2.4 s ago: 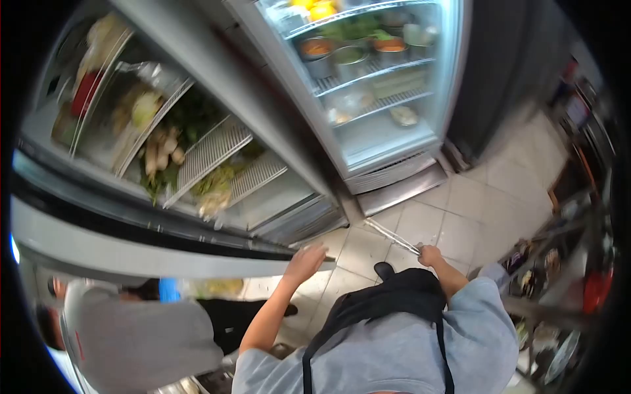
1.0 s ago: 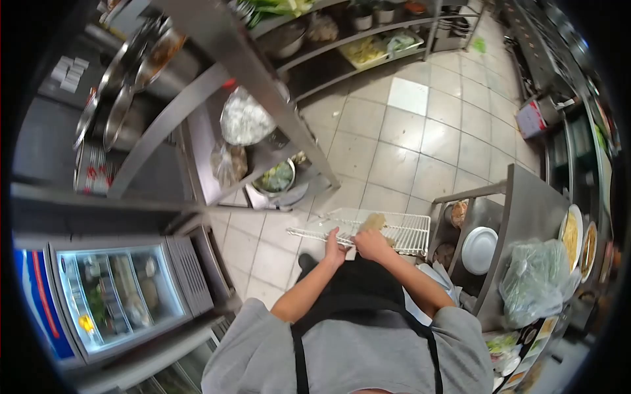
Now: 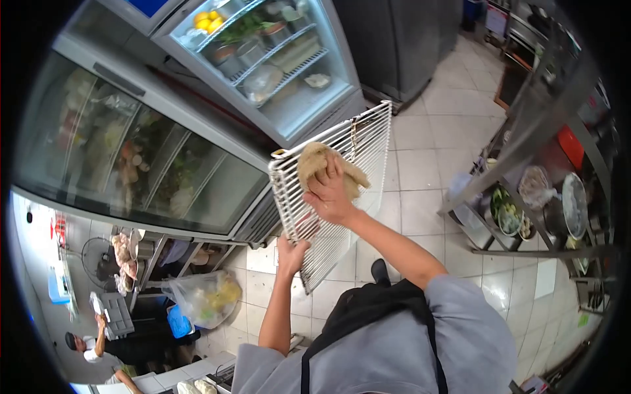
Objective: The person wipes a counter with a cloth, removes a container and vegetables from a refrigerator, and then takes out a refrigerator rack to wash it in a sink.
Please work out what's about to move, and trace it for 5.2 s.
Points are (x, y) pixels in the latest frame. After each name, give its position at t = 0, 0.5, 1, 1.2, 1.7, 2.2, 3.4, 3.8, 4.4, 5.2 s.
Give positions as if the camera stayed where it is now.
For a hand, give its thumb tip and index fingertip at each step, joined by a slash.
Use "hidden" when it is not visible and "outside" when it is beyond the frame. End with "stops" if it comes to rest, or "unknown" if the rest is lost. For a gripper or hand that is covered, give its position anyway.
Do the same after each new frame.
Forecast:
white wire refrigerator rack: (333, 187) (244, 162) (211, 151) (195, 174) (181, 199) (183, 197) (375, 292) (408, 346) (325, 384) (202, 347)
tan cleaning cloth: (325, 167) (241, 107) (246, 129) (251, 162) (225, 187) (249, 191) (322, 238) (335, 309) (288, 366) (193, 324)
left hand: (304, 240)/(306, 226) (245, 221)/(230, 204) (234, 202)/(208, 199) (225, 225)/(197, 225) (221, 241)/(194, 246) (217, 234)/(196, 236) (374, 288)/(362, 288) (409, 346)/(399, 349) (343, 387)/(339, 386) (200, 345)/(201, 346)
right hand: (316, 181)/(314, 162) (249, 114)/(245, 100) (245, 130)/(239, 127) (242, 157)/(240, 153) (236, 193)/(228, 190) (250, 205)/(247, 204) (325, 234)/(328, 238) (332, 304)/(333, 304) (281, 363)/(276, 362) (264, 253)/(265, 249)

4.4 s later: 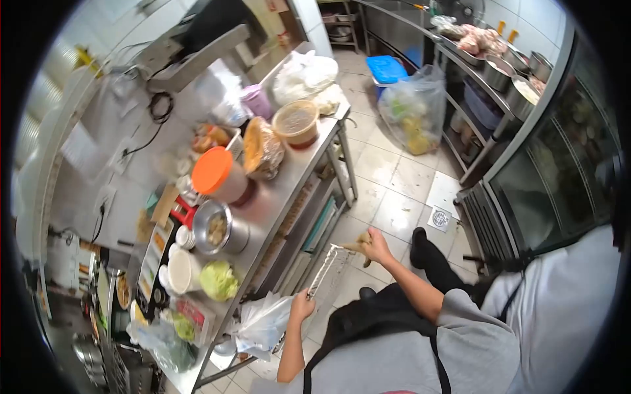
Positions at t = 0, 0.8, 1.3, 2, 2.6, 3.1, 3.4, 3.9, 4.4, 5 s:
white wire refrigerator rack: (319, 276) (386, 128) (376, 53) outside outside outside (381, 3) (389, 9) stops
tan cleaning cloth: (359, 246) (413, 114) (425, 72) (411, 22) (411, 22) (393, 8) (394, 7) (409, 2) (407, 4) outside
knife with orange handle: hidden (418, 6) (418, 6) (418, 6) (418, 6) (418, 6) (418, 6) (418, 6) (411, 5) (400, 4)
left hand: (312, 298)/(312, 288) (389, 116)/(385, 114) (370, 40)/(368, 43) outside outside outside outside outside/(382, 1) outside/(382, 1) outside
right hand: (365, 240)/(367, 232) (472, 242)/(474, 244) (429, 71)/(433, 70) (413, 20)/(417, 20) (415, 19)/(418, 20) (398, 4)/(399, 7) (398, 4)/(399, 6) (410, 0)/(413, 0) (408, 1)/(409, 2) outside

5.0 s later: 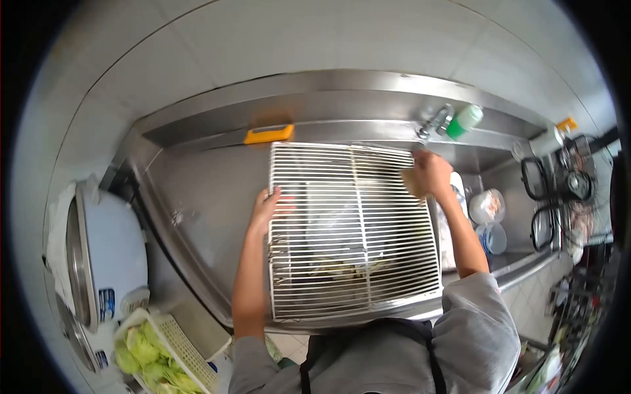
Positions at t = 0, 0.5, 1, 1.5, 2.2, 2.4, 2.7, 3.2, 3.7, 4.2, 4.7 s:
white wire refrigerator rack: (357, 231) (351, 220) (378, 215) (382, 216) (385, 218) (388, 220) (393, 215) (393, 215) (386, 217) (386, 218) (381, 214)
tan cleaning cloth: (414, 181) (439, 248) (470, 203) (441, 144) (423, 165) (395, 153) (401, 144) (405, 161) (328, 207) (401, 233) (444, 282)
left hand: (277, 185)/(281, 190) (256, 191)/(255, 191) (309, 180)/(309, 183) (312, 178)/(311, 183) (304, 186)/(307, 183) (316, 184)/(308, 177) (397, 137)/(406, 139) (391, 154)/(393, 144) (303, 200)/(311, 202) (312, 230)/(325, 232) (316, 235)/(323, 238)
right hand: (417, 163)/(415, 158) (437, 225)/(436, 232) (468, 176)/(470, 180) (436, 126)/(439, 126) (427, 169)/(424, 157) (403, 145)/(401, 142) (410, 140)/(405, 142) (412, 157)/(418, 149) (320, 204)/(319, 197) (394, 238)/(392, 232) (443, 289)/(440, 292)

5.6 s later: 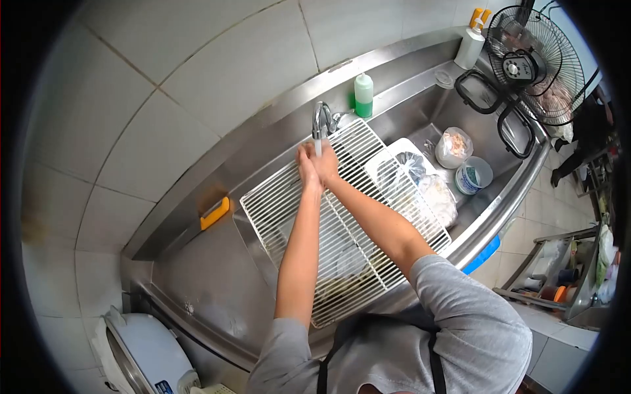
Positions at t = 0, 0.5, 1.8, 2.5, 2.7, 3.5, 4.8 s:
tan cleaning cloth: (314, 156) (371, 135) (306, 175) (315, 163) (340, 160) (337, 160) (391, 233)
left hand: (303, 145)/(313, 141) (328, 167)/(313, 154) (292, 156)/(310, 150) (304, 175)/(309, 167) (271, 239)/(264, 229) (263, 267)/(275, 258) (291, 233)/(268, 228)
right hand: (311, 146)/(315, 142) (380, 134)/(378, 127) (298, 155)/(302, 163) (308, 155)/(315, 154) (340, 169)/(338, 154) (336, 170)/(335, 157) (378, 240)/(389, 244)

